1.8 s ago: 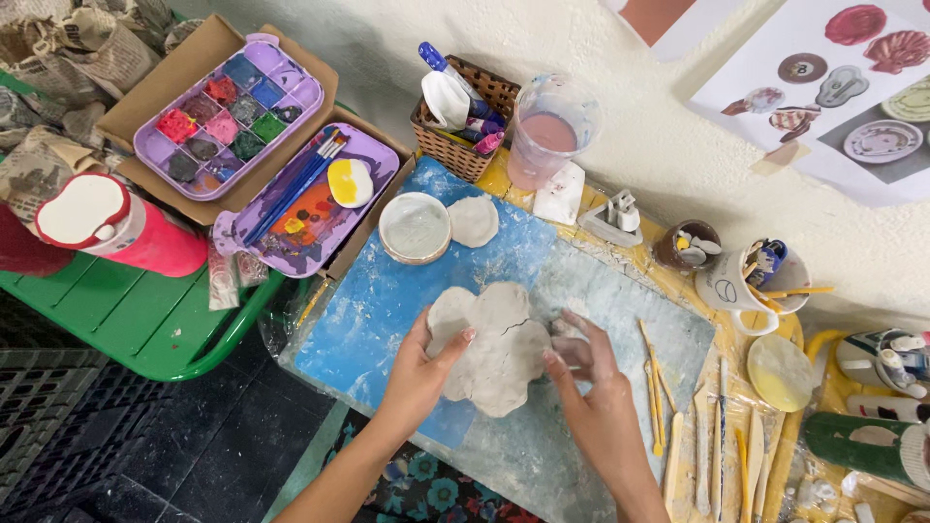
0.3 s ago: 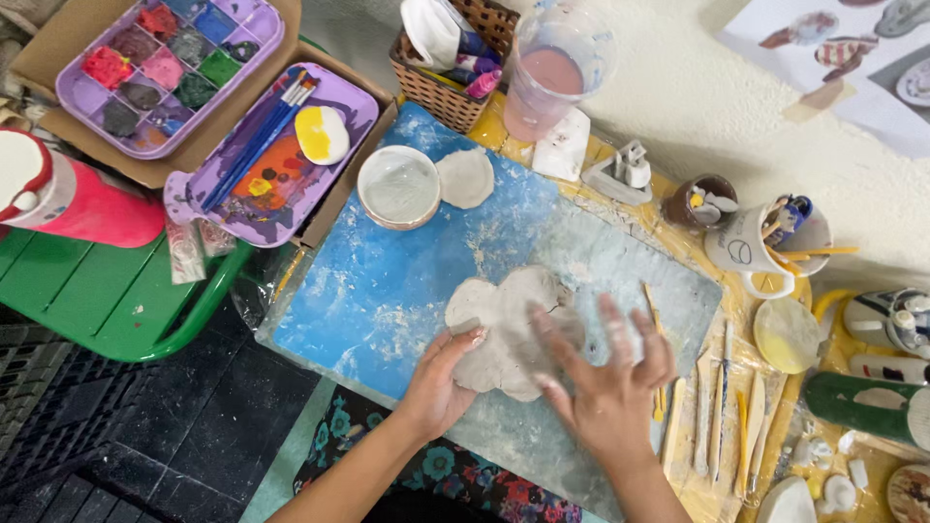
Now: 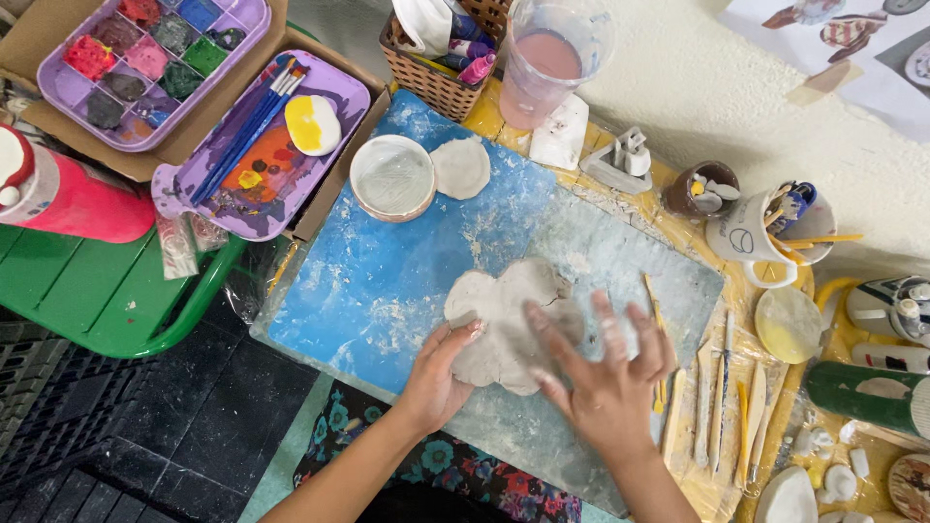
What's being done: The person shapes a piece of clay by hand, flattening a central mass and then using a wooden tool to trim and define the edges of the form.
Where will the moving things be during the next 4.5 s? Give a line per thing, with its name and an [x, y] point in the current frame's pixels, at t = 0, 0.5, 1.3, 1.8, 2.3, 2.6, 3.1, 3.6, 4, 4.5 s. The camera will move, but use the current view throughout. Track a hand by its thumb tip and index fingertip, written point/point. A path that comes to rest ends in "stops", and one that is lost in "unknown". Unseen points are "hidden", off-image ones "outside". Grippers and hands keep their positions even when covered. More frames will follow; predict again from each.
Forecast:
flower-shaped gray clay slab: [510, 324] [506, 321] [507, 315] [505, 314] [505, 315] [512, 319] [519, 324] [569, 243] [583, 239] [562, 230]
left hand: [470, 327]/[488, 312] [470, 327]/[489, 312] [467, 325]/[489, 307] [466, 321]/[491, 307] [474, 326]/[485, 311] [485, 327]/[489, 315] [494, 320]/[501, 303] [550, 208]/[567, 215] [566, 214]/[574, 214] [548, 195]/[561, 186]
right hand: [535, 362]/[545, 307] [538, 351]/[549, 308] [515, 371]/[530, 323] [534, 357]/[553, 302] [518, 367]/[526, 306] [558, 333]/[570, 302] [549, 318]/[548, 307] [639, 270]/[626, 246] [650, 254]/[622, 233] [636, 208]/[657, 169]

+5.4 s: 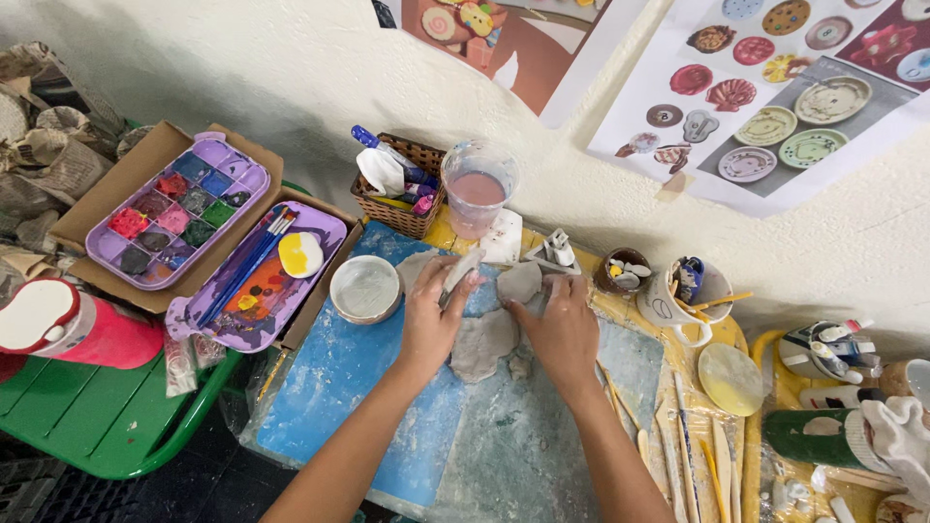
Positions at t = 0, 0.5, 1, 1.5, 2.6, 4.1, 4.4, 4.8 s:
left hand: [473, 276]/[472, 265] [477, 279]/[480, 278] [477, 281]/[478, 275] [478, 281]/[473, 271] [464, 281]/[457, 266] [441, 296]/[446, 266] [438, 308]/[451, 274] [482, 342]/[450, 277]
right hand: [509, 301]/[546, 284] [542, 288]/[546, 263] [521, 302]/[521, 279] [520, 311]/[519, 287] [548, 313]/[551, 297] [501, 282]/[495, 270] [500, 285]/[494, 273] [491, 287]/[491, 269]

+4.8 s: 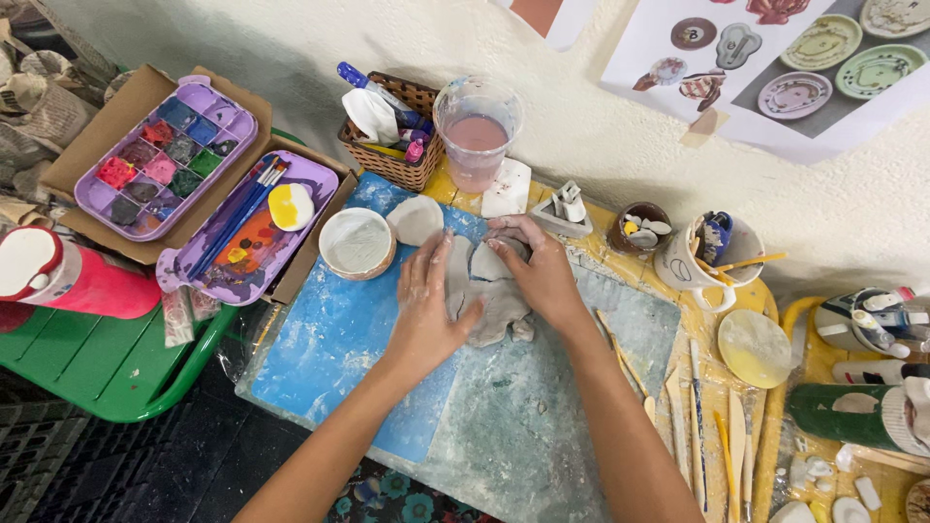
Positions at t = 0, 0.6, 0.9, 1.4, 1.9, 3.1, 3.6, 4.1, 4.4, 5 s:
flower-shaped gray clay slab: [487, 291] [492, 295] [491, 295] [480, 291] [465, 291] stops
left hand: [481, 303]/[446, 233] [487, 312]/[460, 244] [514, 347]/[460, 258] [500, 345]/[452, 254] [481, 350]/[447, 256] [478, 349]/[447, 274] [480, 348]/[448, 277] [479, 352]/[446, 277] [480, 351]/[444, 276] [480, 352]/[455, 276]
right hand: [493, 245]/[493, 225] [498, 244]/[495, 223] [500, 241]/[496, 225] [494, 238]/[491, 224] [489, 242]/[487, 231] [481, 248]/[498, 239] stops

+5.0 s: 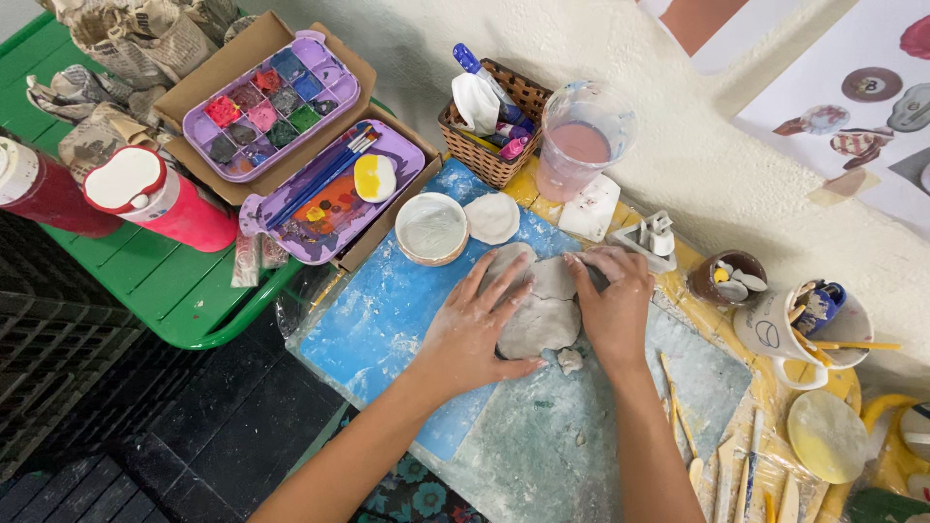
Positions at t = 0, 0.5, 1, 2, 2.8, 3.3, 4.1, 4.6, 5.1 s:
small gray clay lump: [570, 359] [570, 359] [570, 359] [591, 308] [586, 298] [594, 289] [587, 283] [590, 302] [594, 300]
left hand: [537, 368]/[529, 284] [536, 371]/[528, 286] [543, 361]/[526, 263] [597, 312]/[608, 307] [580, 296]/[599, 298] [575, 281]/[603, 296] [579, 275]/[600, 283] [587, 300]/[602, 293] [590, 305]/[612, 293]
right hand: [570, 265]/[574, 259] [576, 259]/[574, 251] [585, 283]/[592, 274] [599, 328]/[610, 284] [582, 320]/[601, 274] [594, 312]/[608, 272] [577, 323]/[598, 268] [588, 325]/[599, 277] [585, 322]/[601, 281]

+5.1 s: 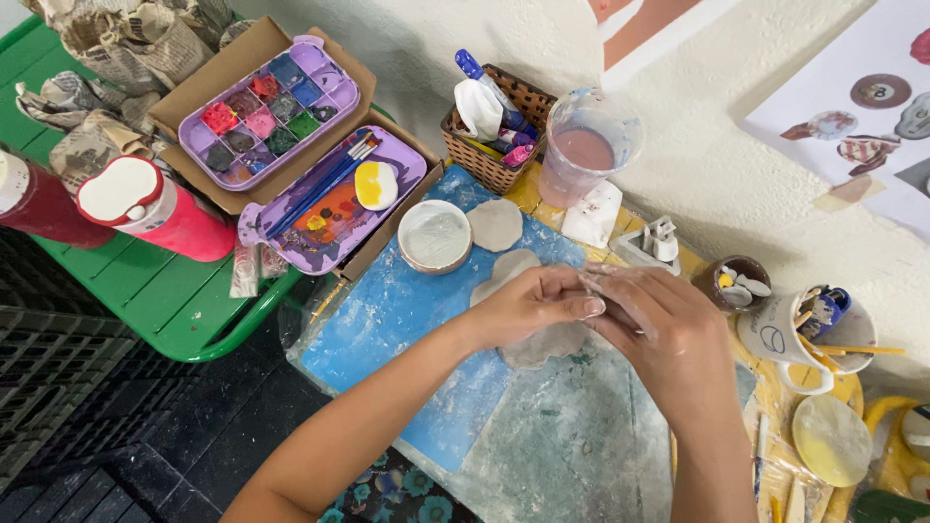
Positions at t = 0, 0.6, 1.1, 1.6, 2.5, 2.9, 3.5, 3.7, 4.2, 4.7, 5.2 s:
small gray clay lump: [596, 302] [596, 321] [587, 322] [593, 303] [589, 278] [614, 323] [626, 289] [608, 281] [609, 300] [555, 228] [580, 251]
left hand: [591, 307]/[613, 295] [580, 327]/[606, 316] [580, 329]/[605, 302] [579, 311]/[604, 295] [576, 277]/[601, 279] [613, 348]/[633, 320] [610, 311]/[625, 289] [592, 282]/[624, 289] [593, 299]/[608, 299] [546, 223]/[565, 229] [566, 245]/[592, 256]
right hand: [588, 325]/[604, 283] [583, 350]/[592, 295] [592, 349]/[592, 306] [595, 324]/[613, 287] [650, 274]/[651, 259] [672, 288]/[673, 252] [639, 300]/[653, 272] [627, 292]/[630, 264] [616, 315]/[606, 266] [543, 141]/[590, 156] [590, 279]/[596, 249]

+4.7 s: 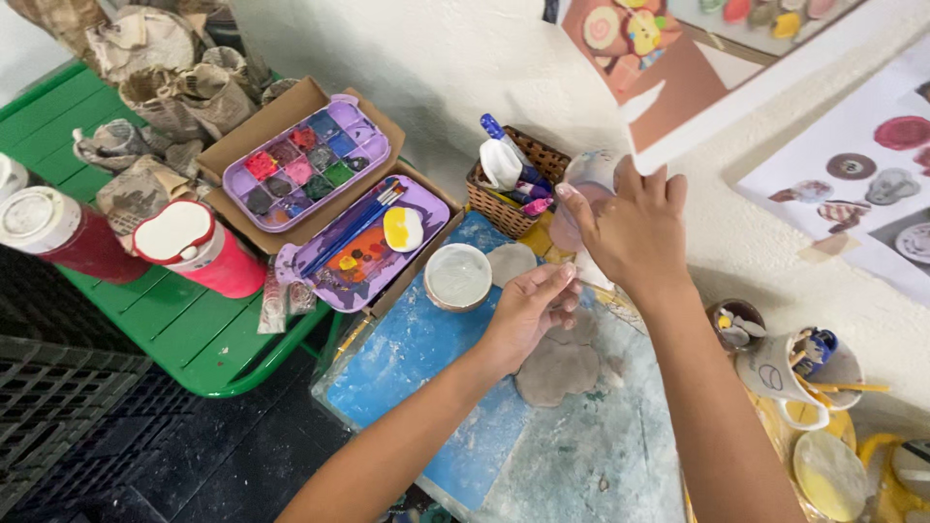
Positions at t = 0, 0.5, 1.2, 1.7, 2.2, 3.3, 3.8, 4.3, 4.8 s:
small gray clay lump: [571, 276] [595, 298] [608, 321] [607, 321] [607, 328] [606, 318] [603, 319] [602, 348] [602, 327]
left hand: [564, 271]/[579, 277] [581, 292]/[604, 303] [595, 326]/[610, 329] [593, 325]/[606, 332] [593, 330]/[606, 342] [591, 315]/[607, 329] [589, 314]/[607, 328] [588, 348]/[612, 348] [584, 324]/[602, 336]
right hand: [564, 198]/[603, 212] [605, 325]/[613, 298] [622, 334]/[627, 317] [619, 343]/[628, 320] [626, 355]/[627, 335] [615, 342]/[628, 321] [622, 329]/[629, 316] [618, 361]/[625, 330] [614, 354]/[634, 341]

